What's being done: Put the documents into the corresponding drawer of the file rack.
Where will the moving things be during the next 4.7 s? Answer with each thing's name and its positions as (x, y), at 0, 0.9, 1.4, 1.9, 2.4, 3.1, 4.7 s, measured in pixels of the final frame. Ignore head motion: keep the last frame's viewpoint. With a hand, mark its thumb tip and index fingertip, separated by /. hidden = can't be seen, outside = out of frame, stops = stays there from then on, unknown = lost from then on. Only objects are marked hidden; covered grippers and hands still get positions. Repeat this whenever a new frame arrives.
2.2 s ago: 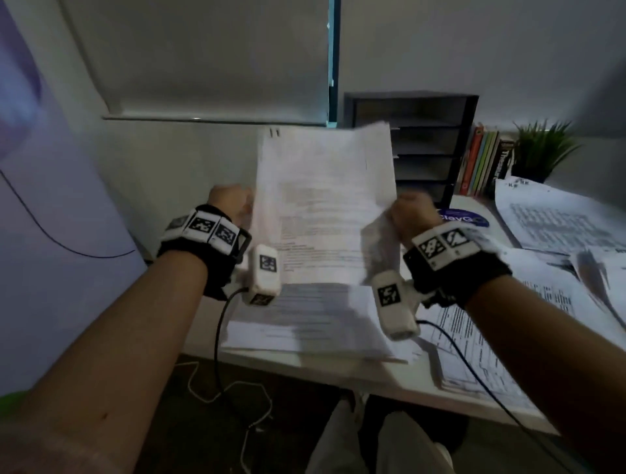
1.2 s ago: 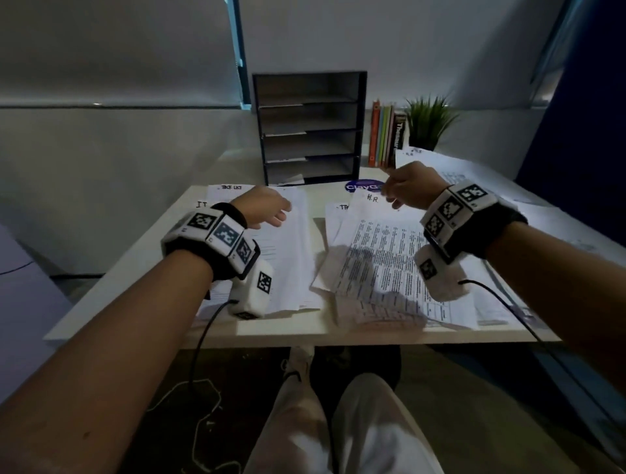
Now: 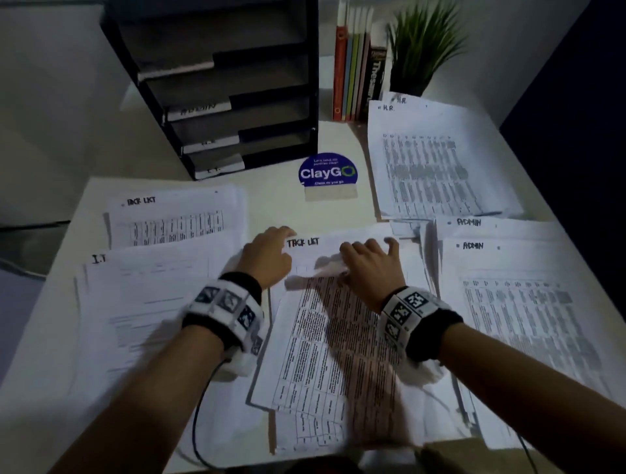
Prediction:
I.T. paper stack: (147, 327) (147, 327) (147, 327) (147, 327) (147, 327) (147, 327) (164, 332)
Task List sheets: (328, 244) (328, 244) (328, 270) (329, 297) (330, 325) (255, 119) (162, 212)
H.R. sheets: (342, 342) (334, 344) (328, 342) (329, 349) (334, 345) (342, 340) (342, 340)
left hand: (282, 255)/(294, 232) (274, 246)/(284, 232) (289, 230)/(294, 261) (275, 252)/(279, 232) (286, 261)/(285, 272) (174, 89)/(175, 89) (154, 266)/(140, 249)
right hand: (338, 272)/(340, 245) (311, 284)/(311, 255) (329, 256)/(325, 245) (326, 266)/(323, 255) (317, 242)/(321, 237) (325, 221)/(351, 192) (240, 255)/(227, 256)

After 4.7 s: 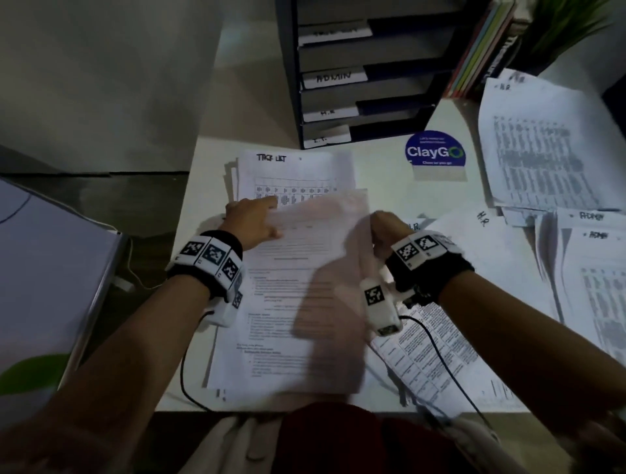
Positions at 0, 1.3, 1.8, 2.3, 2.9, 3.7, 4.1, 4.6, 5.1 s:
H.R. sheets: (460, 318) (459, 341) (452, 335) (448, 332) (447, 336) (448, 335) (454, 334) (456, 341) (462, 279)
left hand: (286, 232)/(275, 215) (404, 257)/(397, 215) (403, 254)/(407, 218) (391, 241)/(392, 214) (386, 248)/(386, 233) (396, 246)/(385, 219) (402, 221)/(435, 265) (427, 211)/(412, 216) (427, 226)/(408, 222)
right hand: (363, 228)/(359, 229) (482, 266)/(462, 256) (458, 273)/(452, 212) (454, 272)/(436, 227) (443, 278)/(425, 256) (447, 284)/(438, 231) (449, 282)/(459, 219) (454, 275)/(449, 248) (532, 199)/(565, 171)

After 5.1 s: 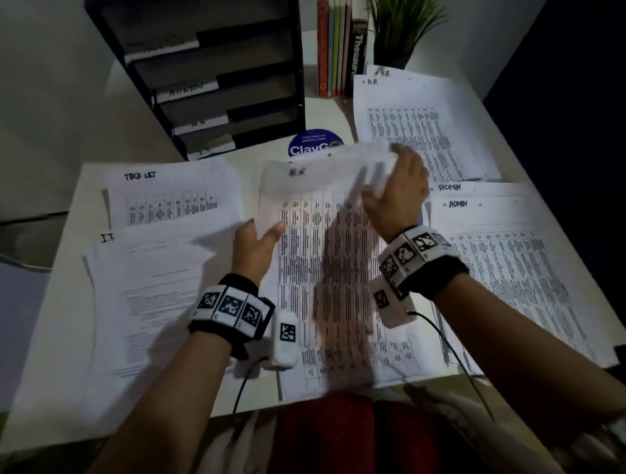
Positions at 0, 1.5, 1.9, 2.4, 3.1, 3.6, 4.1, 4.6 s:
H.R. sheets: (337, 264) (419, 138) stops
Admin sheets: (340, 302) (340, 302) (340, 302) (340, 302) (338, 313) (330, 307) (330, 313) (328, 298)
left hand: (282, 217)/(274, 216) (376, 239)/(357, 199) (320, 228)/(285, 193) (293, 241)/(285, 207) (281, 215)/(280, 214) (272, 215)/(287, 241) (272, 213)/(278, 214) (300, 225)/(287, 214)
right hand: (370, 178)/(393, 148) (460, 132)/(477, 114) (354, 203)/(355, 188) (324, 254)/(323, 201) (329, 250)/(321, 228) (329, 253)/(325, 212) (329, 257)/(319, 236) (337, 232)/(335, 225)

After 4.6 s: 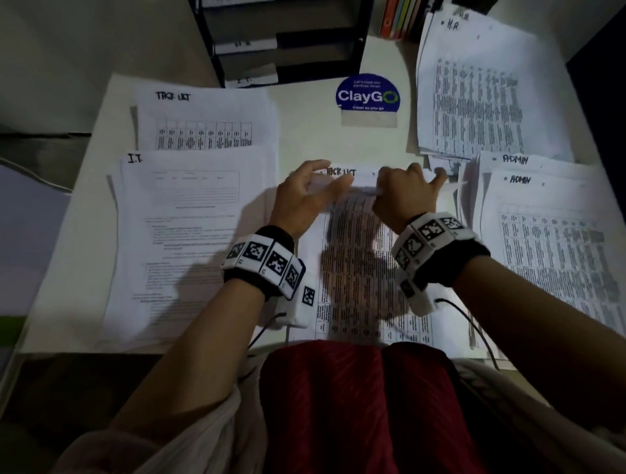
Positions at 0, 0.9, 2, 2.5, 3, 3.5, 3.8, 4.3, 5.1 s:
Admin sheets: (362, 259) (551, 179) (549, 253) stops
Task List sheets: (357, 174) (357, 174) (357, 174) (357, 174) (373, 266) (368, 269) (367, 265) (363, 270) (362, 272)
left hand: (351, 174)/(333, 162) (417, 227)/(394, 191) (321, 185)/(299, 158) (320, 180)/(328, 149) (338, 168)/(340, 179) (331, 148)/(324, 166) (335, 161)/(333, 179) (327, 146)/(319, 173) (332, 150)/(320, 177)
right hand: (383, 191)/(381, 184) outside (364, 222)/(371, 182) (360, 229)/(370, 152) (361, 228)/(369, 166) (360, 228)/(365, 159) (361, 231)/(360, 160) (361, 224)/(364, 170) (361, 223)/(361, 174)

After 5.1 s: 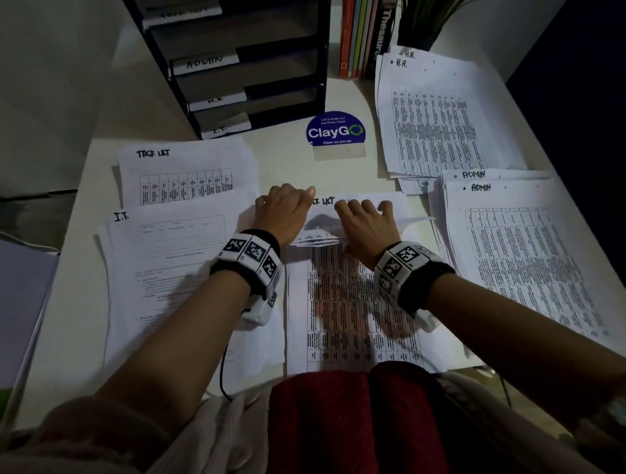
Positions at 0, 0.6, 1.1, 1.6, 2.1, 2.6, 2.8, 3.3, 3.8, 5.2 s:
I.T. paper stack: (174, 283) (174, 283) (174, 283) (174, 283) (174, 283) (191, 289) (193, 290) (203, 290) (184, 285) (184, 285)
Task List sheets: (352, 298) (351, 297) (350, 299) (327, 188) (240, 76) (185, 76) (196, 151) (191, 171) stops
left hand: (308, 187)/(301, 211) (293, 173)/(311, 223) (301, 182)/(308, 194) (283, 173)/(284, 169) (232, 200)/(203, 167) (196, 227)/(196, 206) (187, 222)/(182, 190) (210, 212)/(193, 188) (306, 208)/(303, 181) (314, 211)/(319, 210)
right hand: (346, 249)/(339, 204) (347, 250)/(348, 204) (345, 244)/(341, 210) (350, 98)/(357, 75) (324, 97)/(320, 104) (255, 120)/(242, 102) (256, 196)/(243, 178) (295, 154)/(287, 165) (342, 230)/(348, 186) (344, 224)/(340, 212)

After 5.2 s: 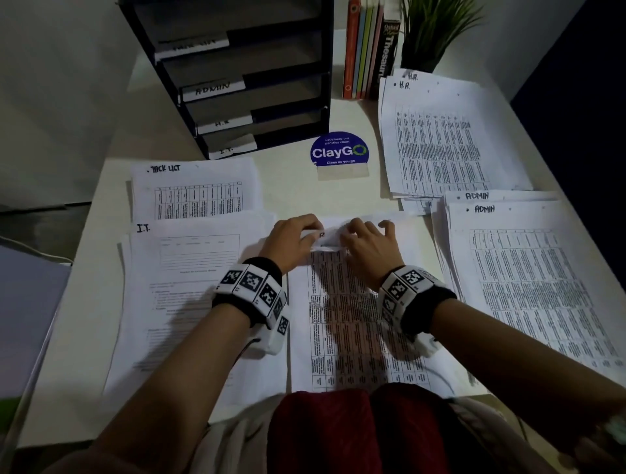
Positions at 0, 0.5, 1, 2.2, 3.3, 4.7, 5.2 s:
Admin sheets: (357, 313) (370, 252) (566, 204) (526, 284) stops
left hand: (316, 232)/(320, 231) (332, 193)/(336, 197) (397, 241)/(392, 241) (309, 245)/(300, 217) (316, 228)/(312, 211) (310, 217)/(318, 241) (311, 226)/(316, 238)
right hand: (345, 245)/(342, 233) (398, 174)/(394, 180) (598, 73)/(578, 71) (351, 272)/(345, 213) (347, 273)/(342, 216) (361, 285)/(340, 262) (346, 266)/(337, 254)

